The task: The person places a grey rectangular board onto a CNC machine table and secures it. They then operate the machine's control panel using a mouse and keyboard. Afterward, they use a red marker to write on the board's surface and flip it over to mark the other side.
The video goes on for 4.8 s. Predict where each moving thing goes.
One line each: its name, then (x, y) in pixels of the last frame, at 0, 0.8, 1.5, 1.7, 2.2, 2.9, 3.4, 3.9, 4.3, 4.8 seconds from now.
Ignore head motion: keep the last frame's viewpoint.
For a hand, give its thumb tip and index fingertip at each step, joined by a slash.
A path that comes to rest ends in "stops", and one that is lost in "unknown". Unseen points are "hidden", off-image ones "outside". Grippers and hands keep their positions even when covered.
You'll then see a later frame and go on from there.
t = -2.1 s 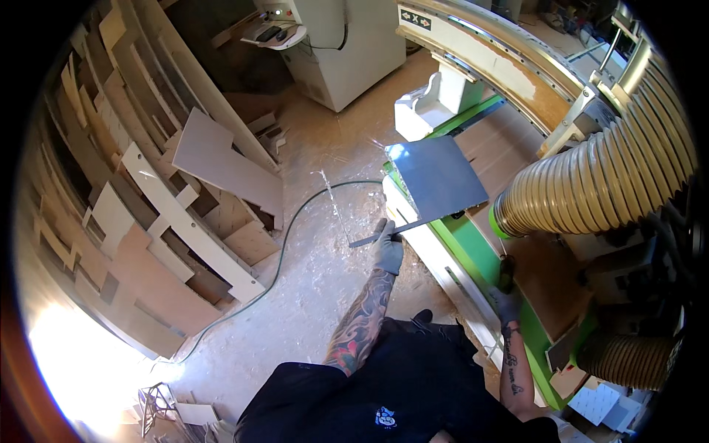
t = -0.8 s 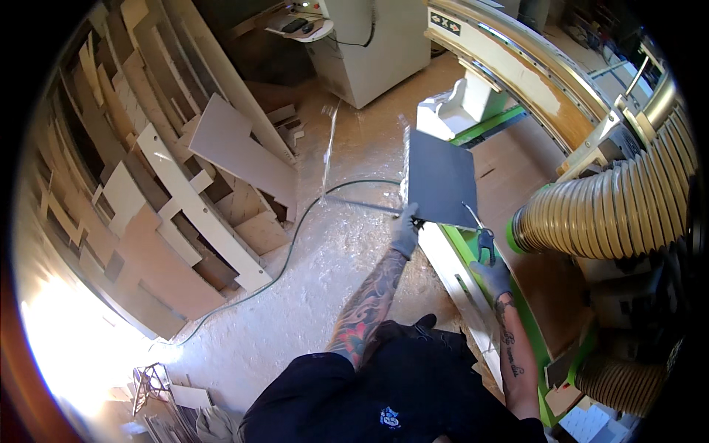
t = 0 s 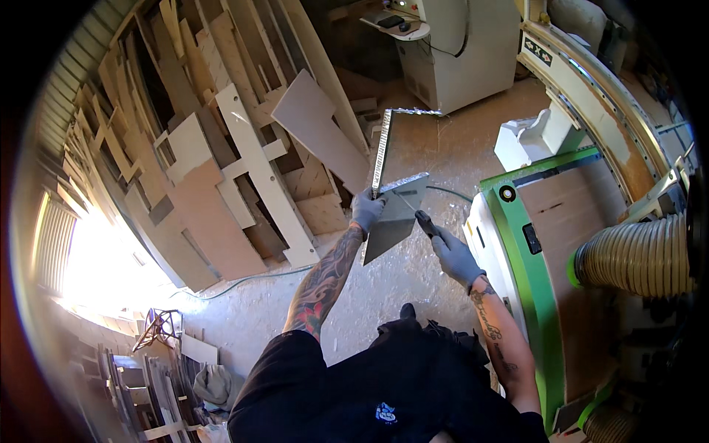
grey board with thin L-shaped strip: (391, 216) (383, 218) (392, 218) (400, 220) (402, 223) (401, 210) (398, 223) (392, 233) (384, 239) (383, 238)
black air blow gun: (425, 224) (444, 212) (431, 217) (430, 218) (445, 216) (556, 292) (564, 300) (559, 253) (555, 297) (569, 244)
left hand: (385, 198)/(380, 194) (373, 200)/(371, 191) (390, 204)/(386, 197) (399, 202)/(395, 195) (397, 203)/(393, 195) (355, 210)/(356, 203) (347, 230)/(350, 225) (339, 246)/(343, 238) (333, 256)/(333, 249) (329, 256)/(334, 248)
right hand: (434, 241)/(433, 234) (451, 224)/(452, 221) (440, 231)/(440, 225) (439, 234)/(440, 226) (453, 230)/(453, 226) (559, 285)/(548, 289) (564, 306)/(555, 312) (569, 283)/(561, 289) (571, 313)/(562, 318) (572, 272)/(564, 278)

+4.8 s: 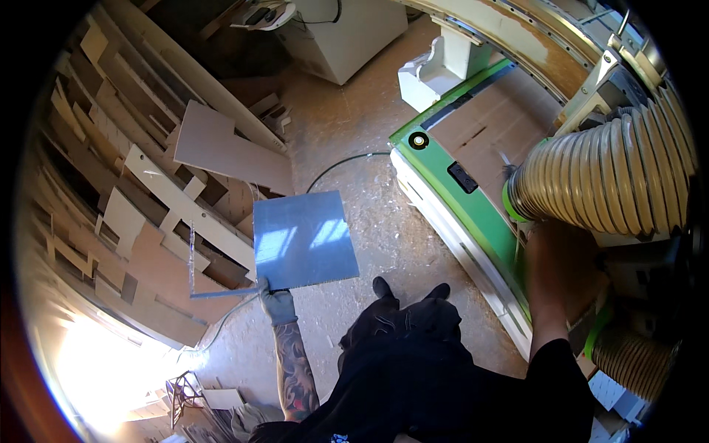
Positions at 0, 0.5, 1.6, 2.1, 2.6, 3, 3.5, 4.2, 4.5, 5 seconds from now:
grey board with thin L-shaped strip: (305, 239) (298, 252) (324, 220) (310, 200) (280, 181) (277, 184) (259, 189) (234, 194) (234, 192) (234, 178)
black air blow gun: (508, 172) (533, 236) hidden hidden hidden hidden hidden hidden hidden hidden
left hand: (261, 278)/(263, 268) (259, 294)/(261, 285) (280, 270)/(282, 258) (277, 254)/(280, 242) (246, 258)/(248, 248) (250, 248)/(238, 230) (243, 239)/(247, 237) (232, 241)/(239, 243) (232, 240)/(238, 242) (245, 228)/(240, 222)
right hand: (523, 200)/(516, 209) (537, 215)/(529, 223) (576, 279)/(573, 278) (394, 252)/(391, 245) (294, 223)/(293, 219) (284, 214)/(285, 216) (288, 221)/(293, 214) (333, 234)/(334, 229) (334, 232)/(337, 227) (251, 216)/(260, 208)

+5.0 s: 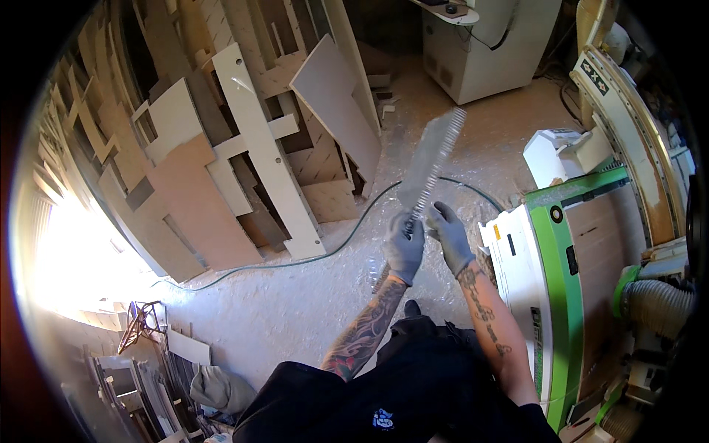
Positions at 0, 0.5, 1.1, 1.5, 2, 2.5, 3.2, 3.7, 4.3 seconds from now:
grey board with thin L-shaped strip: (432, 164) (491, 187) (585, 239) stops
left hand: (418, 223)/(413, 213) (464, 262)/(465, 239) (533, 216)/(537, 208) (560, 202)/(563, 199) (568, 209)/(569, 212) (570, 213)/(567, 212) (565, 214)/(567, 212) stops
right hand: (433, 215)/(434, 208) (506, 232)/(502, 228) (586, 277)/(583, 271) (586, 276)/(583, 272) (584, 278)/(587, 276) (583, 278)/(590, 278) stops

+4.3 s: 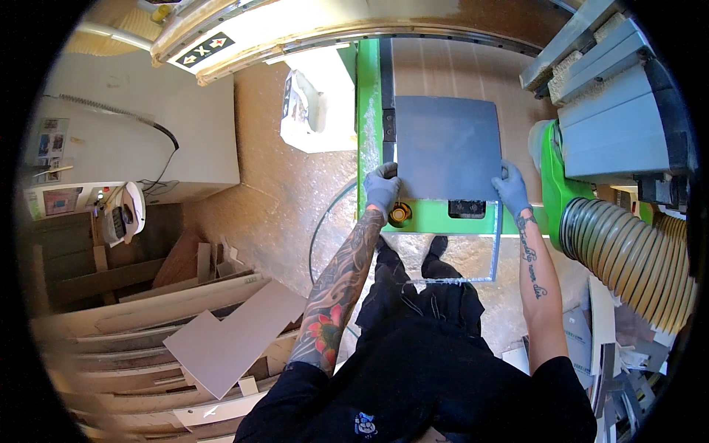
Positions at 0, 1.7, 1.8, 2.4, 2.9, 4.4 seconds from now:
left hand: (397, 179)/(395, 167) (394, 176)/(394, 164) (394, 177)/(394, 164) (311, 247)/(309, 236) (297, 282)/(298, 272) (401, 172)/(396, 166)
right hand: (495, 179)/(500, 162) (492, 177)/(499, 161) (491, 176)/(498, 161) (484, 171)/(500, 156) (478, 172)/(501, 162) (489, 176)/(507, 161)

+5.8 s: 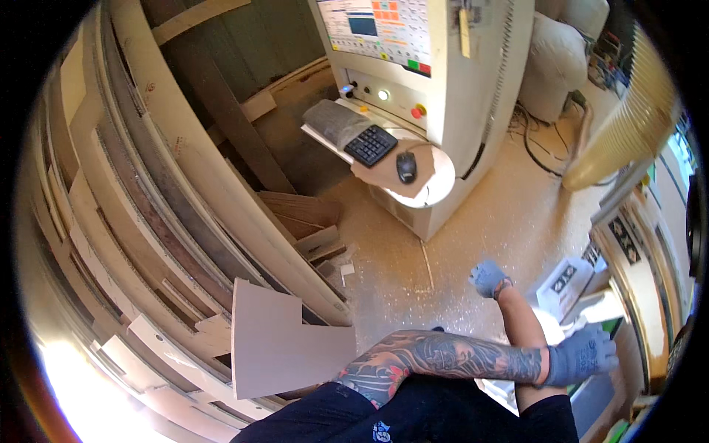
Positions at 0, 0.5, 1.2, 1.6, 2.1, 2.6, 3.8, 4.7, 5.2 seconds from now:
left hand: (598, 363)/(601, 365) (564, 249)/(563, 248) (397, 226)/(405, 220) (316, 279)/(314, 277) (337, 251)/(338, 251) (326, 262)/(327, 264) (324, 256)/(326, 259) (328, 260)/(329, 264) (332, 261)/(334, 264)
right hand: (476, 283)/(476, 283) (490, 266)/(490, 260) (473, 184)/(481, 176) (399, 172)/(407, 155) (402, 169)/(405, 154) (399, 169)/(406, 155) (403, 172)/(407, 158) stops

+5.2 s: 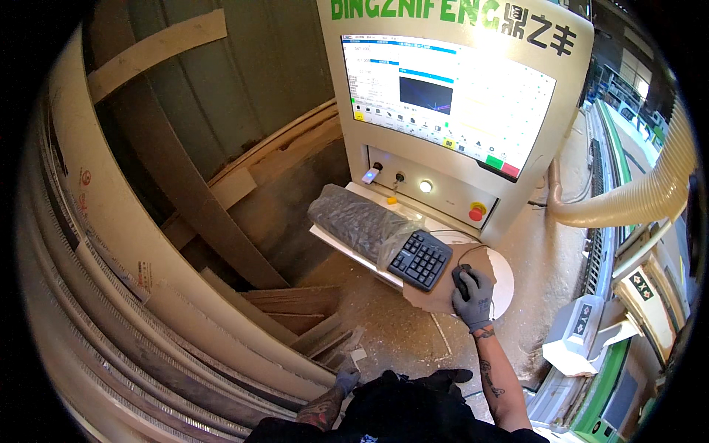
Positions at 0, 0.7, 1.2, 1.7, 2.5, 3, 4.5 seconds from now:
black computer mouse: (463, 281) (460, 280) (462, 277) (463, 275) (465, 279) (462, 278) (448, 269)
left hand: (360, 373)/(361, 374) (358, 372)/(358, 373) (358, 372)/(358, 372) (359, 371)/(359, 371) (360, 372)/(359, 371) (357, 373)/(355, 372) (376, 353)/(377, 353)

